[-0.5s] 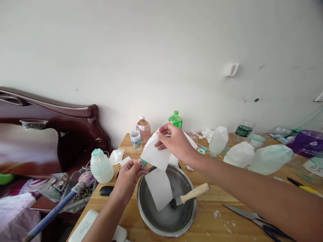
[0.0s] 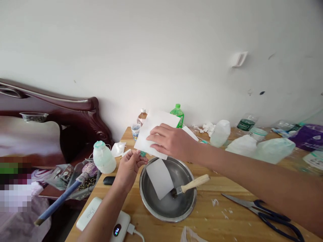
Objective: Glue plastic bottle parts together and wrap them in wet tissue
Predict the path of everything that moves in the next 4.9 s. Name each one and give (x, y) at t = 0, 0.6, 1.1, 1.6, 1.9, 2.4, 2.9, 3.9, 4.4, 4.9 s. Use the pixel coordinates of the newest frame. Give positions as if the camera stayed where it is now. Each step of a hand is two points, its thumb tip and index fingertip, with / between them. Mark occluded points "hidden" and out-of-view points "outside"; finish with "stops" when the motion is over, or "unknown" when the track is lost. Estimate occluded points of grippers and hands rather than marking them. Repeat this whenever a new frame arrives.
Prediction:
tissue-wrapped plastic bottle with teal cap: (149, 148) (151, 151) (153, 153) (153, 152) (153, 149) (152, 152) (153, 154) (149, 147) (153, 145) (150, 137)
white tissue sheet: (157, 132) (161, 135) (158, 141) (163, 139) (157, 141) (157, 141) (160, 149) (168, 140) (172, 147) (169, 145)
left hand: (141, 150)/(140, 156) (144, 151)/(143, 157) (146, 153)/(147, 158) (145, 154)/(148, 158) (143, 152)/(146, 158) (145, 153)/(145, 159) (147, 154)/(144, 161) (138, 150)/(137, 158) (139, 151)/(138, 159) (141, 151)/(140, 157)
right hand: (152, 145)/(147, 141) (155, 163)/(143, 150) (161, 160)/(147, 149) (157, 160)/(144, 151) (154, 147)/(145, 137) (149, 171)/(143, 146) (162, 163)/(147, 153) (171, 130)/(172, 121) (170, 131)/(172, 126) unknown

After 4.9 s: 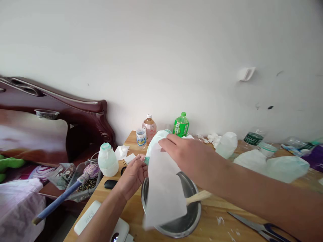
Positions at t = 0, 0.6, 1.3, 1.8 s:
tissue-wrapped plastic bottle with teal cap: (156, 143) (161, 157) (162, 155) (163, 153)
left hand: (147, 156)/(145, 162) (153, 163)/(153, 165) (151, 161)/(151, 146) (151, 162)/(155, 151)

